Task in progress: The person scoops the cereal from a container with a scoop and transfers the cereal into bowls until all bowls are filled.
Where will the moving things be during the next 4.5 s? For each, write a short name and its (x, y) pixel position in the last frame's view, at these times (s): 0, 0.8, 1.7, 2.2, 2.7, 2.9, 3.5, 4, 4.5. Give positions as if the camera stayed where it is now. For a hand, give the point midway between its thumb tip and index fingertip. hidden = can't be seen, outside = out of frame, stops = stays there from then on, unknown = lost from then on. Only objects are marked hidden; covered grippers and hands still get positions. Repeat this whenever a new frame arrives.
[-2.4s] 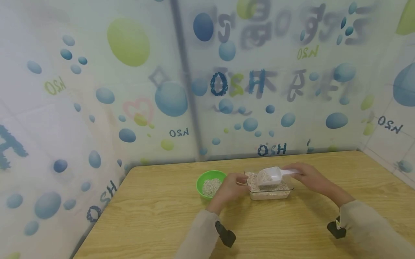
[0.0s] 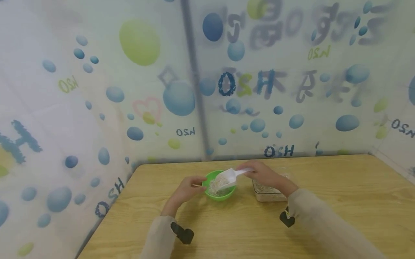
white plastic scoop: (228, 179) (221, 182) (231, 178) (238, 172) (256, 169) (266, 169) (286, 178) (282, 181) (278, 183)
left hand: (203, 184) (203, 184) (203, 183) (200, 181) (217, 177) (232, 178) (254, 184) stops
right hand: (237, 171) (228, 174) (237, 170) (246, 166) (267, 162) (276, 162) (291, 170) (289, 174) (286, 178)

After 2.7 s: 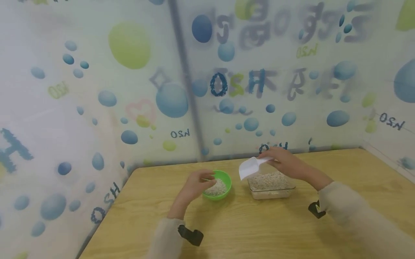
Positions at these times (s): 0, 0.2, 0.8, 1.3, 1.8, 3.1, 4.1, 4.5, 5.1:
white plastic scoop: (250, 168) (259, 167) (279, 175) (276, 179) (272, 180) (270, 180) (273, 179) (275, 175) (266, 168)
left hand: (212, 177) (226, 177) (248, 183) (249, 183) (249, 183) (250, 183) (249, 183) (248, 184) (239, 180)
right hand: (260, 160) (269, 160) (284, 167) (282, 171) (279, 175) (278, 176) (283, 174) (285, 171) (275, 165)

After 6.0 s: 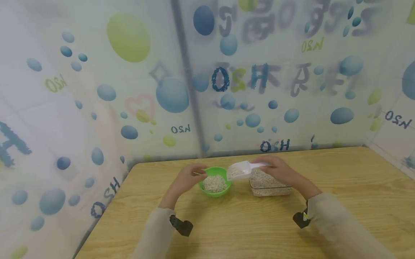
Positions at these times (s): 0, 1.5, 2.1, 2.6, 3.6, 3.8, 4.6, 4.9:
white plastic scoop: (242, 170) (232, 170) (227, 168) (223, 167) (227, 161) (236, 158) (272, 159) (279, 166)
left hand: (204, 171) (198, 179) (198, 180) (199, 179) (198, 178) (197, 176) (234, 170) (246, 176)
right hand: (252, 164) (237, 161) (232, 160) (225, 161) (233, 154) (242, 152) (280, 153) (286, 159)

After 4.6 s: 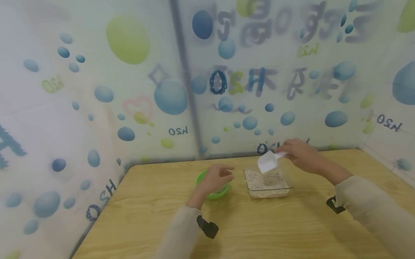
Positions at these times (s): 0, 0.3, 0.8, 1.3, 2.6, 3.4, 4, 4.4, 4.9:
white plastic scoop: (269, 161) (276, 167) (280, 173) (275, 178) (267, 181) (272, 177) (270, 173) (257, 170) (240, 170)
left hand: (231, 172) (243, 177) (246, 180) (246, 181) (246, 180) (246, 181) (240, 177) (230, 171) (208, 169)
right hand: (277, 154) (282, 161) (285, 165) (281, 172) (272, 176) (281, 172) (280, 168) (269, 164) (250, 164)

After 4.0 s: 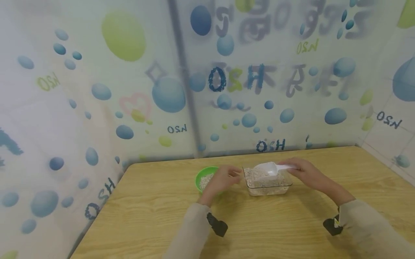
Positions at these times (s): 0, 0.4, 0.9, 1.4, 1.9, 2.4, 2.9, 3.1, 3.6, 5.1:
white plastic scoop: (269, 171) (257, 168) (239, 168) (228, 174) (224, 177) (221, 178) (213, 177) (211, 175) (211, 175) (225, 167)
left hand: (239, 175) (229, 169) (207, 168) (193, 173) (196, 180) stops
right hand: (279, 166) (268, 162) (249, 163) (238, 167) (233, 169) (227, 169) (220, 168) (218, 167) (218, 166) (232, 160)

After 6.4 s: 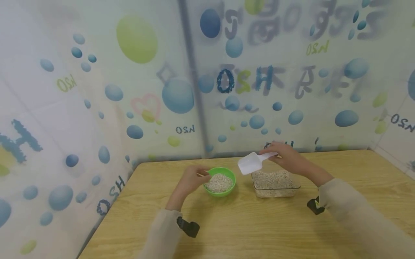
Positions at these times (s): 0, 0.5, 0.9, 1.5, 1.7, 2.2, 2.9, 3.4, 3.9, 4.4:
white plastic scoop: (252, 163) (271, 166) (281, 169) (279, 172) (277, 173) (273, 174) (269, 177) (272, 176) (276, 173) (270, 168)
left hand: (208, 173) (240, 173) (251, 177) (252, 178) (252, 179) (252, 179) (253, 180) (252, 180) (251, 180) (240, 174)
right hand: (261, 156) (281, 159) (289, 161) (286, 164) (284, 165) (279, 167) (276, 171) (283, 170) (286, 167) (282, 164)

